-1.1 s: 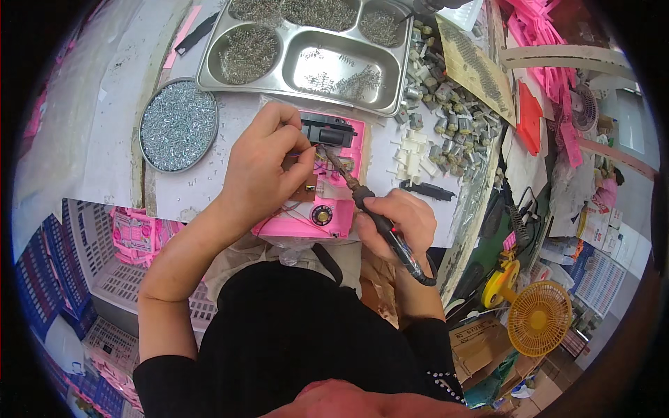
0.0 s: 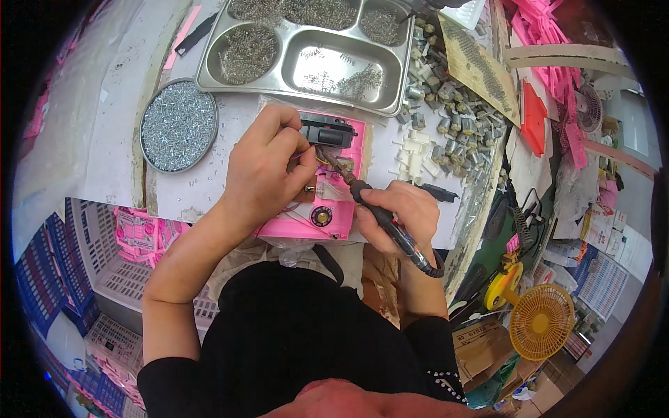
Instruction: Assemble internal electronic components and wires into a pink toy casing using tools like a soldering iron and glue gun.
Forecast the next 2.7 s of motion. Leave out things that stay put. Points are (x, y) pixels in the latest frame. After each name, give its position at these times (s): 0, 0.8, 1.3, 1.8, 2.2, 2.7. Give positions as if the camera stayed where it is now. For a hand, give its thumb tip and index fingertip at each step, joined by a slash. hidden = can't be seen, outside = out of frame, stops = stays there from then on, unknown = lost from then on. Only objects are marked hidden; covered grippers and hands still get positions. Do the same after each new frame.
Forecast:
black-handled soldering iron: (372, 205) (377, 207) (389, 214) (414, 223) (400, 218) (377, 205)
left hand: (306, 152)/(300, 145) (305, 149)/(301, 143) (305, 148)/(300, 144) (317, 190)/(321, 178) (305, 158)/(298, 148) (302, 155)/(297, 150)
right hand: (361, 204)/(367, 192) (365, 209)/(374, 195) (377, 217)/(389, 204) (402, 230)/(418, 217) (388, 221)/(402, 209) (366, 206)/(373, 193)

